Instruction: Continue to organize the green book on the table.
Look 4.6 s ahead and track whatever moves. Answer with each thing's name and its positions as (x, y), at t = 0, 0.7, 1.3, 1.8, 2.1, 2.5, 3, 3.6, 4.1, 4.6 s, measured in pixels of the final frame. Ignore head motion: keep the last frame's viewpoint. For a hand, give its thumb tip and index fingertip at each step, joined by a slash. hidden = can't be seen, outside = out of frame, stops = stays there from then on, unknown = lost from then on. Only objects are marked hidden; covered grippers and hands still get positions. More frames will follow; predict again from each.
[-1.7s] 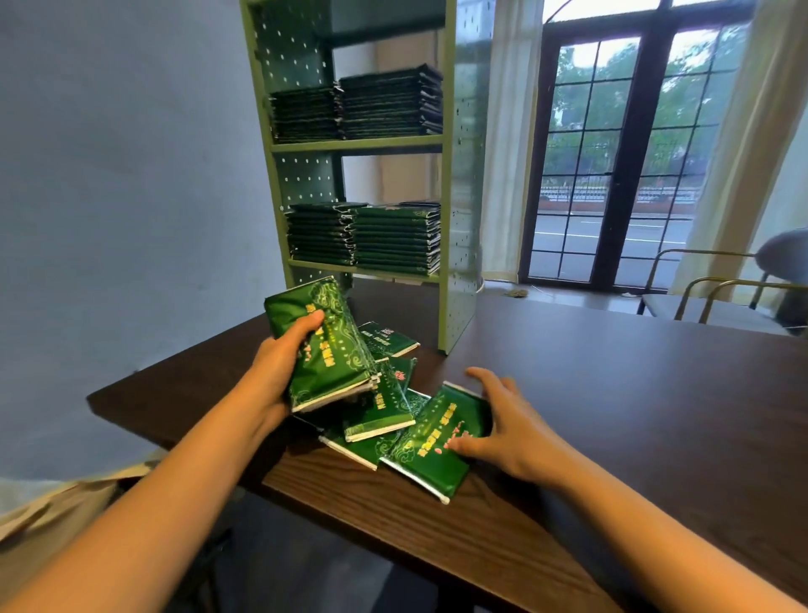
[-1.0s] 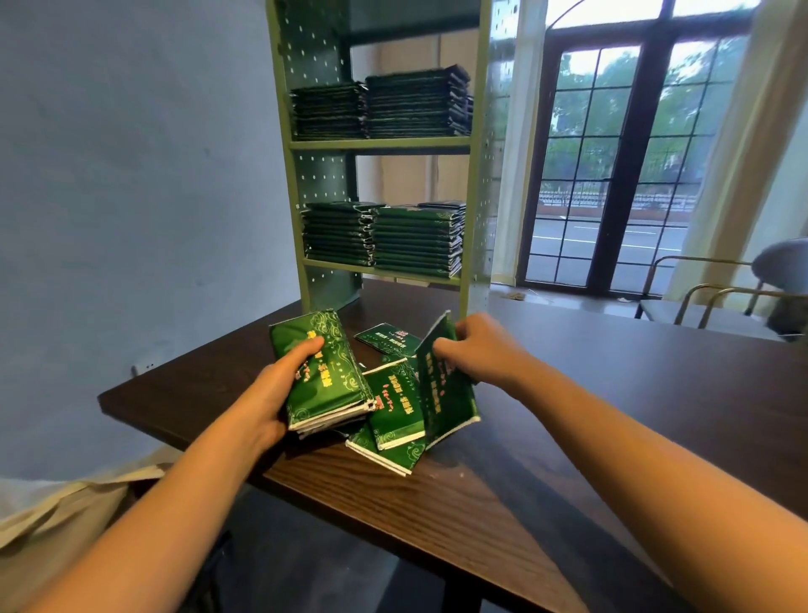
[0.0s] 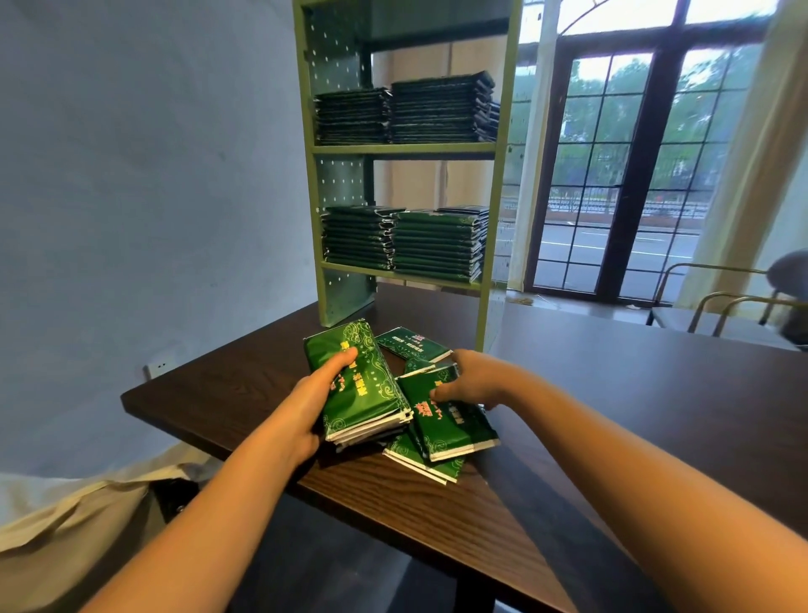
stack of green packets: (357, 383) (378, 374) (429, 392) (384, 361) (331, 359) (314, 361) (324, 364) (322, 363) (324, 363) (363, 349)
green packet: (447, 412) (482, 359) (466, 386) hidden hidden hidden hidden hidden hidden hidden
green packet: (419, 411) (446, 334) hidden hidden hidden hidden hidden hidden hidden hidden
green packet: hidden (420, 357) (420, 357) (420, 357) (427, 390) (440, 360) (466, 404) (434, 423) (447, 434) (442, 372)
pair of green packets: (425, 458) (425, 458) (425, 458) (425, 458) (425, 458) (425, 458) (425, 458) (425, 458) (425, 459) (413, 385)
left hand: (362, 352)/(370, 368) (387, 348)/(385, 360) (474, 340)/(436, 359) (392, 341)/(398, 343) (329, 334)/(341, 335) (309, 338)/(330, 340) (321, 343)/(332, 342) (318, 342)/(320, 347) (323, 344)/(323, 348) (377, 326)/(353, 326)
right hand: (426, 394)/(443, 368) (472, 342)/(469, 344) (464, 360)/(463, 349) (452, 311)/(430, 308) (434, 373)/(461, 366) (438, 358)/(459, 320) (446, 376)/(463, 387) (415, 410)/(423, 375) (428, 425)/(452, 403) (457, 356)/(442, 307)

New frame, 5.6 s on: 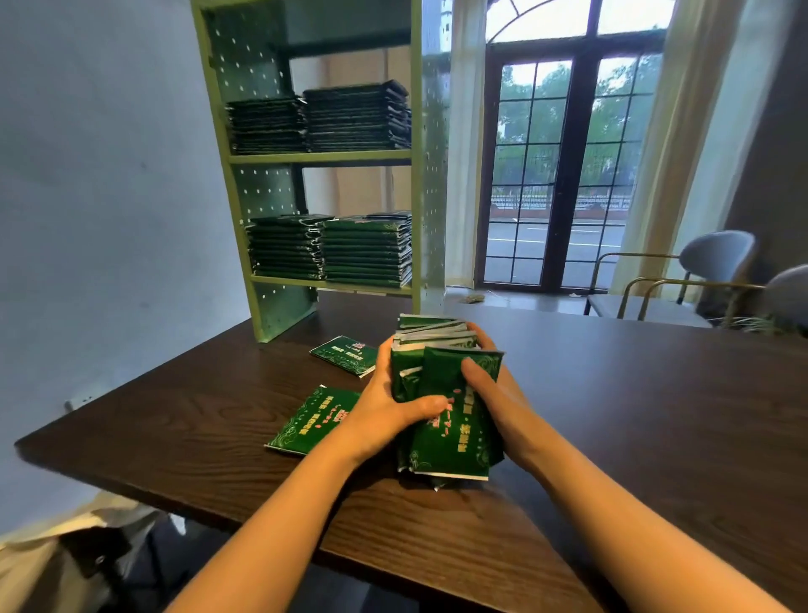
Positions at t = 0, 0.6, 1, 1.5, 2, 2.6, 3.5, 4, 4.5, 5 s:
stack of green packets: (439, 398) (460, 416) (461, 423) (402, 386) (262, 342) (263, 353) (249, 352) (260, 354) (261, 356) (338, 363)
green packet: (347, 355) (347, 355) (347, 355) (347, 355) (347, 355) (354, 361) (357, 374) (328, 419) (350, 396) (377, 307)
green packet: (316, 421) (316, 421) (316, 421) (316, 421) (316, 421) (316, 421) (316, 421) (316, 421) (345, 417) (362, 309)
left hand: (452, 415)/(418, 347) (476, 435)/(400, 344) (496, 442)/(402, 342) (423, 378)/(389, 344) (257, 324)/(278, 326) (254, 333)/(265, 339) (238, 331)/(254, 337) (250, 340)/(250, 339) (257, 339)/(259, 340) (350, 336)/(296, 362)
right hand: (445, 366)/(454, 327) (509, 372)/(480, 322) (498, 353)/(459, 337) (418, 299)/(382, 331) (349, 323)/(350, 341) (354, 366)/(380, 348) (355, 382)/(371, 337) (307, 429)/(357, 360) (335, 410)/(363, 379) (368, 334)/(367, 312)

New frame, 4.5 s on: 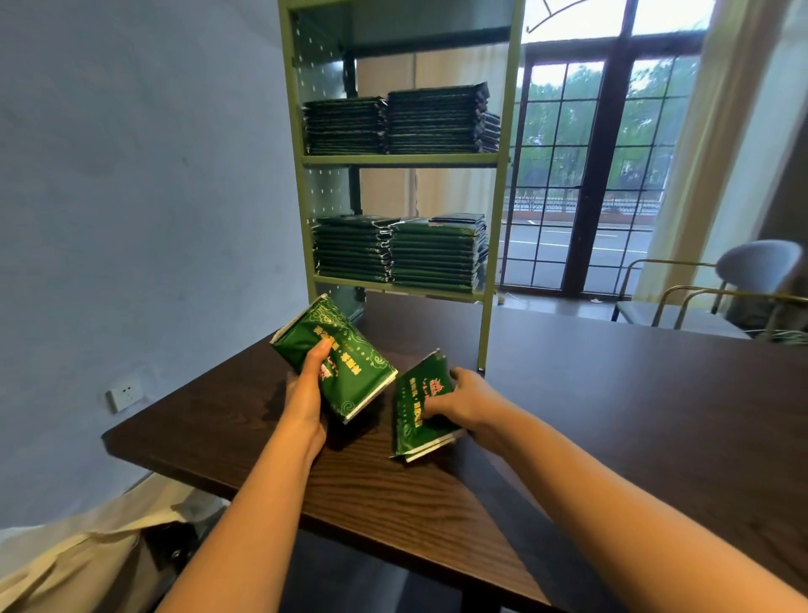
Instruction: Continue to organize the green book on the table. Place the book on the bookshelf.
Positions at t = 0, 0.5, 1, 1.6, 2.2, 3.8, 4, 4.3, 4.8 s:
stack of green packets: (335, 358) (413, 368) (434, 381) (464, 414) (443, 387) outside outside outside outside
green packet: (425, 402) (474, 314) (474, 373) hidden hidden hidden hidden hidden hidden
green packet: (427, 423) (465, 317) hidden hidden hidden hidden hidden hidden hidden
left hand: (335, 342)/(329, 341) (431, 342)/(365, 365) (448, 364)/(388, 345) (492, 443)/(425, 339) (475, 396)/(420, 341) unknown
right hand: (414, 416)/(435, 385) (462, 342)/(459, 319) (467, 365)/(485, 304) (479, 402)/(447, 368) (463, 323)/(423, 342) outside outside outside outside

